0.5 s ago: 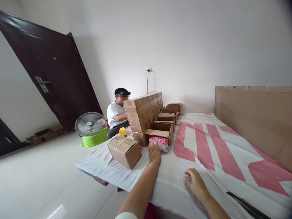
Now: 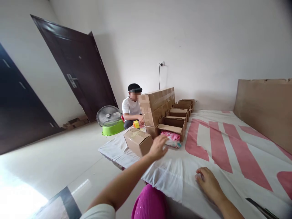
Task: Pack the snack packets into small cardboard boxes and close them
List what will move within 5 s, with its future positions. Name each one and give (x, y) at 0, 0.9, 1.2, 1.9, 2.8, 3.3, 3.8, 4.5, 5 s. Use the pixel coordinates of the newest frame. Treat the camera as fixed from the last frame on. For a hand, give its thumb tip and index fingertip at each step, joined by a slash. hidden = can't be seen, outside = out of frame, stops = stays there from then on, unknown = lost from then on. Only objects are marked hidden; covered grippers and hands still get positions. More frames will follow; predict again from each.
small taped cardboard box: (138, 142) (202, 163) (203, 163) (197, 168) (202, 173) (205, 171) (204, 172) (220, 178) (219, 179)
green and black utility knife: (264, 210) (264, 210) (264, 210) outside (191, 151) (258, 175) (266, 190) (279, 213) (279, 213)
left hand: (165, 145)/(166, 137) (181, 159)/(177, 154) (184, 170)/(178, 158) (188, 182)/(183, 160) (183, 175)/(185, 163) (184, 174)/(186, 163) (179, 166)/(182, 165) (183, 167)/(187, 165) (184, 167)/(186, 166)
right hand: (197, 175)/(197, 174) (230, 165)/(219, 161) (227, 164)/(218, 158) outside/(285, 218) (201, 151)/(189, 148) (279, 178)/(246, 169) (276, 211)/(272, 204) (254, 209)/(256, 209) (265, 217)/(265, 215)

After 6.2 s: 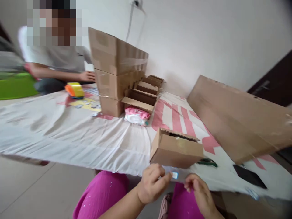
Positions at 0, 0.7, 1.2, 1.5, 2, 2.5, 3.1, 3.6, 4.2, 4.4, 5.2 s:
small blue and white sticker: (174, 175) (270, 204) (258, 195) hidden hidden hidden hidden hidden hidden hidden hidden
left hand: (167, 176)/(172, 175) (175, 175)/(181, 176) (176, 174)/(182, 174) (167, 172)/(173, 173) (160, 154)/(160, 143) stops
right hand: (196, 178)/(189, 183) (270, 197)/(267, 198) (271, 186)/(272, 187) (246, 164)/(247, 165) (203, 146)/(201, 140) (186, 145)/(184, 139) (186, 144)/(184, 143) (192, 146)/(192, 142) (194, 144)/(191, 143) (193, 147)/(189, 143) (194, 142)/(190, 144)

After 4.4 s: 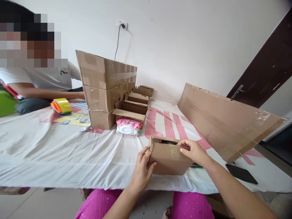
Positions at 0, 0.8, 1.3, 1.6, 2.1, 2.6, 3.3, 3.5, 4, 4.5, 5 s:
green and black utility knife: (196, 166) (196, 166) (196, 166) (196, 166) (196, 166) (202, 164) (189, 157) (188, 157) (185, 158) (192, 175) (177, 151)
left hand: (152, 161)/(153, 151) (152, 160)/(153, 150) (152, 160)/(152, 151) (152, 161)/(153, 151) (154, 158)/(153, 152) (157, 147)/(155, 153) (155, 147)/(154, 154) (155, 147)/(154, 153) (156, 147)/(157, 151) (157, 148)/(157, 153) (157, 148)/(159, 151)
right hand: (182, 150)/(178, 147) (182, 145)/(179, 148) (183, 148)/(179, 146) (182, 152)/(179, 148) (197, 153)/(196, 151) (202, 165)/(199, 162) (191, 162)/(184, 152) (191, 162)/(183, 151) (186, 162)/(180, 150) (181, 160)/(176, 150) (175, 150)/(171, 144)

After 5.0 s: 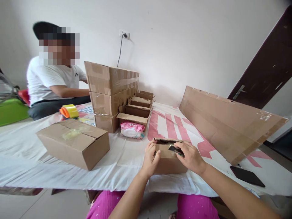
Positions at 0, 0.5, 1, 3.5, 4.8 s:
small taped cardboard box: (170, 157) (170, 157) (170, 157) (178, 161) (178, 168)
green and black utility knife: (178, 151) (179, 150) (174, 152) hidden (185, 144)
left hand: (160, 149)/(161, 152) (160, 150)/(162, 152) (160, 150)/(162, 150) (164, 171)/(164, 174) (156, 158)/(165, 151)

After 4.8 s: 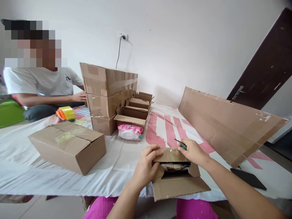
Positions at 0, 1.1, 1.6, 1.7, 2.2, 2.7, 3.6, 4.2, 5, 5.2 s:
small taped cardboard box: (176, 172) (173, 179) (172, 180) (172, 181) (171, 181) (170, 181) (174, 175) (172, 178) stops
green and black utility knife: (183, 146) (184, 171) (186, 177) (187, 178) (189, 178) (176, 166) (184, 167) (188, 178) (190, 173) (182, 182)
left hand: (154, 161)/(162, 154) (151, 161)/(162, 157) (152, 161)/(162, 159) (152, 160)/(162, 159) (153, 158)/(162, 159) (156, 158)/(163, 160) (157, 156)/(164, 157) (154, 159)/(162, 159) (156, 159)/(163, 159) (157, 158)/(163, 159)
right hand: (179, 146)/(180, 149) (188, 166)/(181, 167) (188, 168)/(184, 171) (188, 167)/(184, 172) (187, 168)/(185, 172) (179, 163)/(171, 159) (188, 161)/(175, 150) (185, 168)/(176, 170) (184, 170)/(180, 154) (180, 172)/(167, 165)

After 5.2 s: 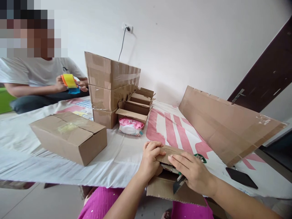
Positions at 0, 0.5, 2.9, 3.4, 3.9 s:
small taped cardboard box: (174, 173) (177, 172) (178, 170) (180, 167) (180, 164)
green and black utility knife: (184, 176) (194, 173) hidden hidden (217, 183)
left hand: (158, 153)/(165, 155) (160, 155)/(166, 156) (165, 145)/(157, 145) (162, 147)/(164, 140) (165, 164)/(162, 135)
right hand: (182, 167)/(170, 160) (193, 165)/(187, 168) unknown

